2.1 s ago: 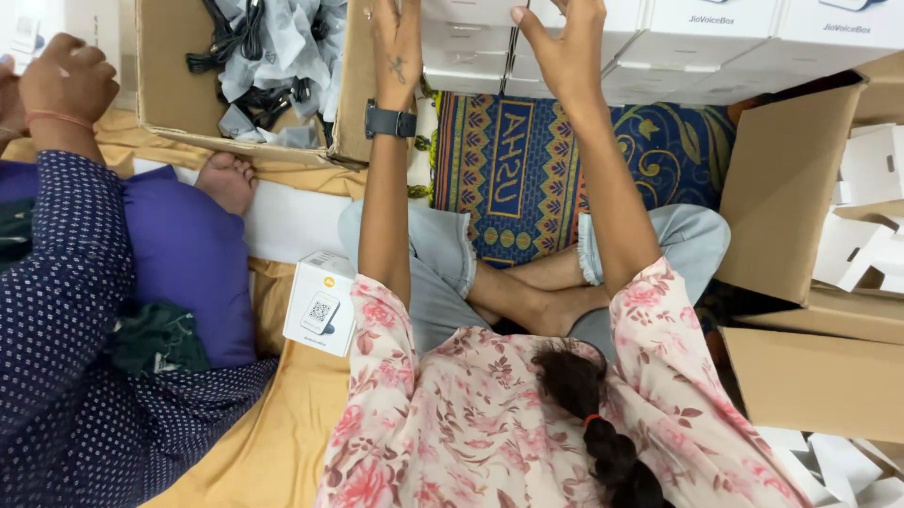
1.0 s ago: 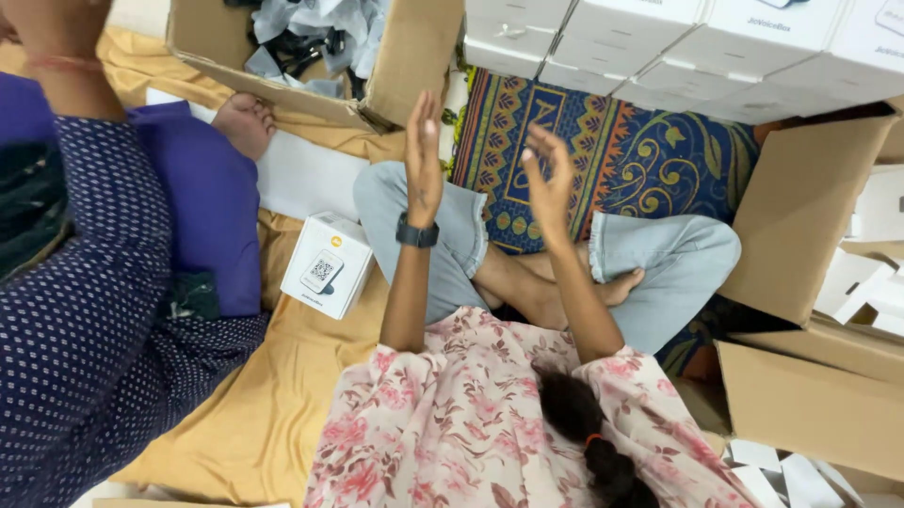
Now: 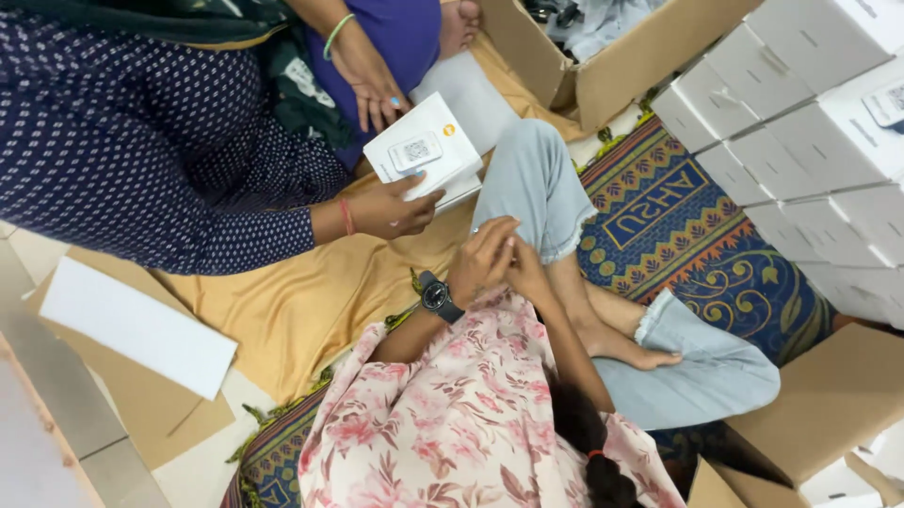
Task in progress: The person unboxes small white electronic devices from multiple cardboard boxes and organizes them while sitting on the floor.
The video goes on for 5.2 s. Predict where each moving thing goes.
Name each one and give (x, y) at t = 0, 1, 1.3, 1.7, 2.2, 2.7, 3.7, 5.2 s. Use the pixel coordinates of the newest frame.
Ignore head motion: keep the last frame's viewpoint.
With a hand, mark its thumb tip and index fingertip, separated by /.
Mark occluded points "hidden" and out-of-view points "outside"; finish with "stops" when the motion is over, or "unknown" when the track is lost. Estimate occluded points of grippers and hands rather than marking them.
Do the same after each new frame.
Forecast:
white JioVoiceBox box: (421, 150) (427, 156) (438, 179) (477, 206) (710, 307) (732, 314) (762, 324) (755, 324)
left hand: (509, 242)/(515, 222) (399, 143)/(389, 140) (399, 168)/(394, 181) (427, 226)/(430, 193) (637, 307)/(643, 277) (674, 297)/(668, 279) (619, 359)/(634, 349) (658, 353)/(702, 311)
right hand: (501, 253)/(501, 238) (418, 238)/(459, 220) (431, 235)/(469, 210) (485, 271)/(511, 235) (690, 363)/(689, 341) (716, 359)/(693, 345) (725, 381)/(714, 364) (826, 356)/(821, 345)

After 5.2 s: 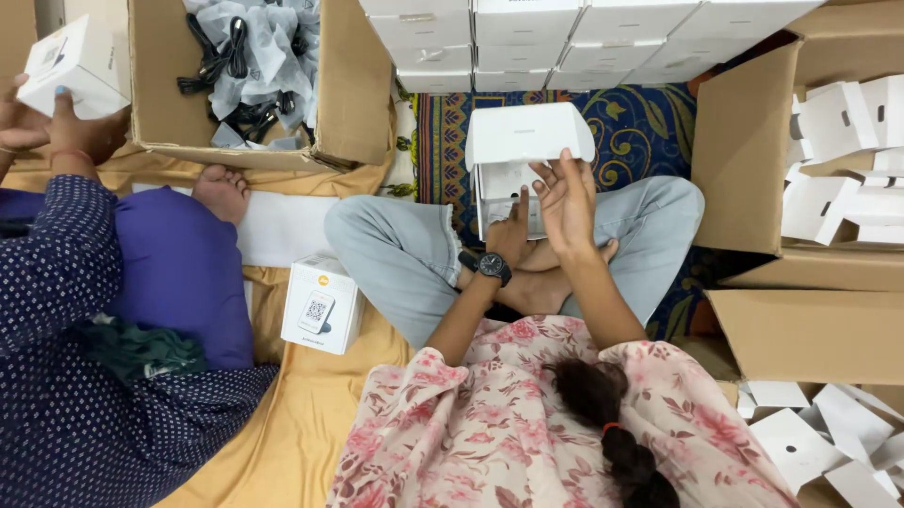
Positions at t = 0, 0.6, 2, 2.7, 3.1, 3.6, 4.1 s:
white JioVoiceBox box: (520, 176) (518, 181) (534, 173) (547, 200) (491, 204) (503, 202) (519, 202)
white cardboard insert with round hole: (504, 190) (516, 173) hidden outside outside hidden hidden
folded white cardboard insert: hidden hidden (556, 183) (556, 183) (499, 199) (507, 192) (521, 159)
left hand: (531, 239)/(521, 185) (533, 240)/(523, 184) (532, 196)/(532, 164) (572, 208)/(577, 189) (500, 225)/(497, 187) (499, 215)/(502, 209) (501, 206)/(521, 183)
right hand: (567, 157)/(563, 151) (561, 153)/(559, 126) (617, 223)/(618, 210) outside outside (731, 273)/(774, 254) (599, 236)/(615, 195)

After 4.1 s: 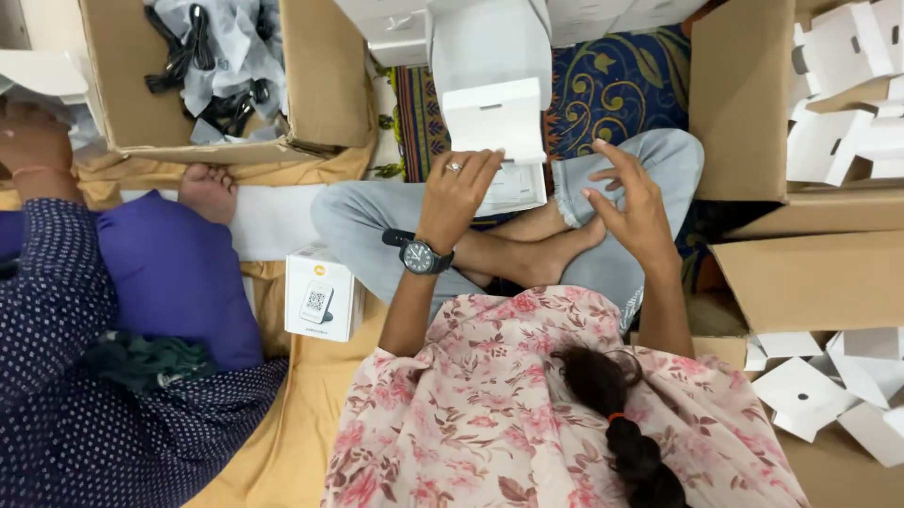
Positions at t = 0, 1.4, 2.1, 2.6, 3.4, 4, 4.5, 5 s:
white JioVoiceBox box: (497, 169) (496, 172) (504, 177) (494, 165) (490, 156) (485, 164) (487, 185) (483, 165)
folded white cardboard insert: (493, 124) (490, 169) (504, 188) (495, 171) hidden hidden hidden hidden
left hand: (480, 176)/(497, 150) (458, 196)/(458, 162) (461, 194)/(465, 161) (460, 191)/(460, 157) (459, 177)/(436, 140) (408, 105)/(411, 85) (433, 159)/(446, 160) (453, 164)/(443, 162)
right hand: (583, 194)/(594, 148) (497, 181)/(475, 161) (500, 168)/(483, 164) (525, 169)/(514, 165) unknown

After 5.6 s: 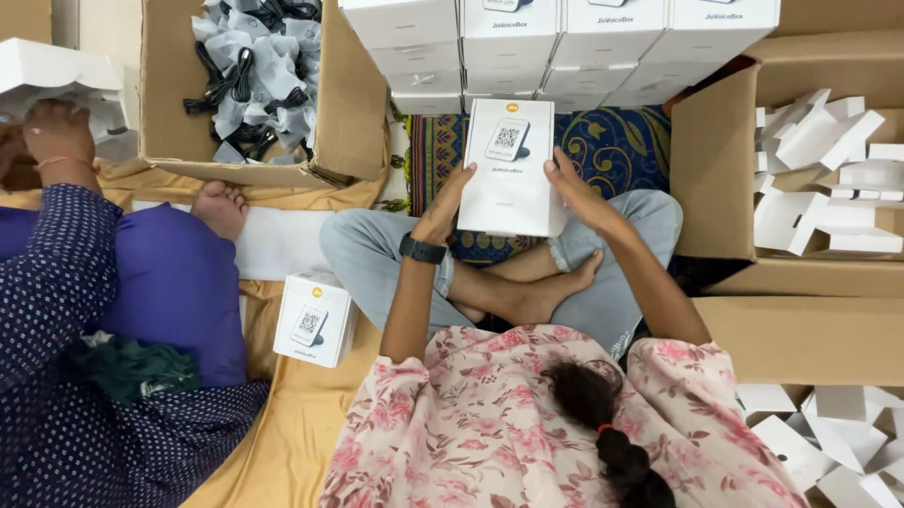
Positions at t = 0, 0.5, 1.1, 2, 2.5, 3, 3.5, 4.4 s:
white JioVoiceBox box: (508, 164) (512, 191) (513, 227) (444, 32) hidden hidden hidden hidden
white JioVoiceBox box: (315, 319) (315, 319) (315, 319) (315, 319) (315, 319) (316, 326) (313, 296) (539, 186)
left hand: (474, 168)/(473, 160) (471, 156)/(481, 164) (494, 241)/(480, 204) (392, 103)/(341, 66) (248, 295)/(241, 289) (279, 326)/(289, 327) (287, 341)/(297, 312) (509, 181)/(516, 183)
right hand: (550, 166)/(553, 150) (553, 160)/(547, 159) (544, 247)/(543, 212) (477, 81)/(515, 16) (361, 340)/(356, 321) (330, 359)/(339, 309) (385, 334)/(376, 262) (579, 219)/(568, 221)

